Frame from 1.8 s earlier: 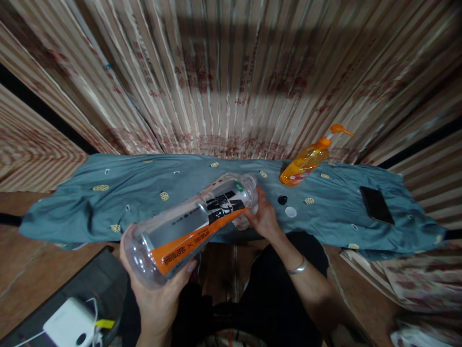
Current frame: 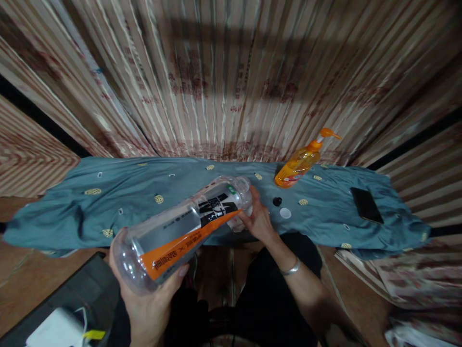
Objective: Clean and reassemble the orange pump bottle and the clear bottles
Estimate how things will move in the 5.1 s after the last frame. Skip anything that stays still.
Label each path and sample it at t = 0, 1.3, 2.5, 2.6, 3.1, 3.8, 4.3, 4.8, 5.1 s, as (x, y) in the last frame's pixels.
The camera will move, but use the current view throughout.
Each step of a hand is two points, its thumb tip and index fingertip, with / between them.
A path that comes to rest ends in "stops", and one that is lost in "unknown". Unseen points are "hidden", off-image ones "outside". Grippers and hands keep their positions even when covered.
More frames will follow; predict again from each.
large clear bottle with orange and grey label: (180, 232) (187, 232) (190, 229) stops

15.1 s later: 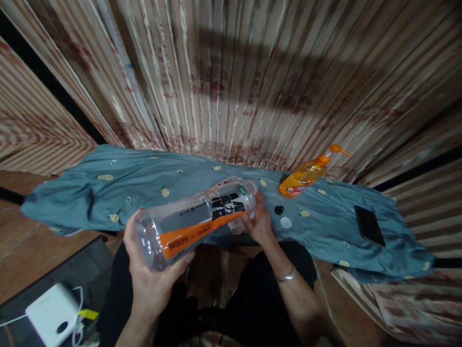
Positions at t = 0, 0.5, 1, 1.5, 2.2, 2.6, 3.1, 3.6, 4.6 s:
left hand: (191, 248)/(140, 213) (194, 242)/(141, 211) (194, 242)/(140, 210) (193, 244)/(141, 210) (188, 243)/(140, 210) (189, 239)/(141, 207) (186, 242)/(138, 205) (179, 249)/(132, 209) (187, 247)/(138, 208)

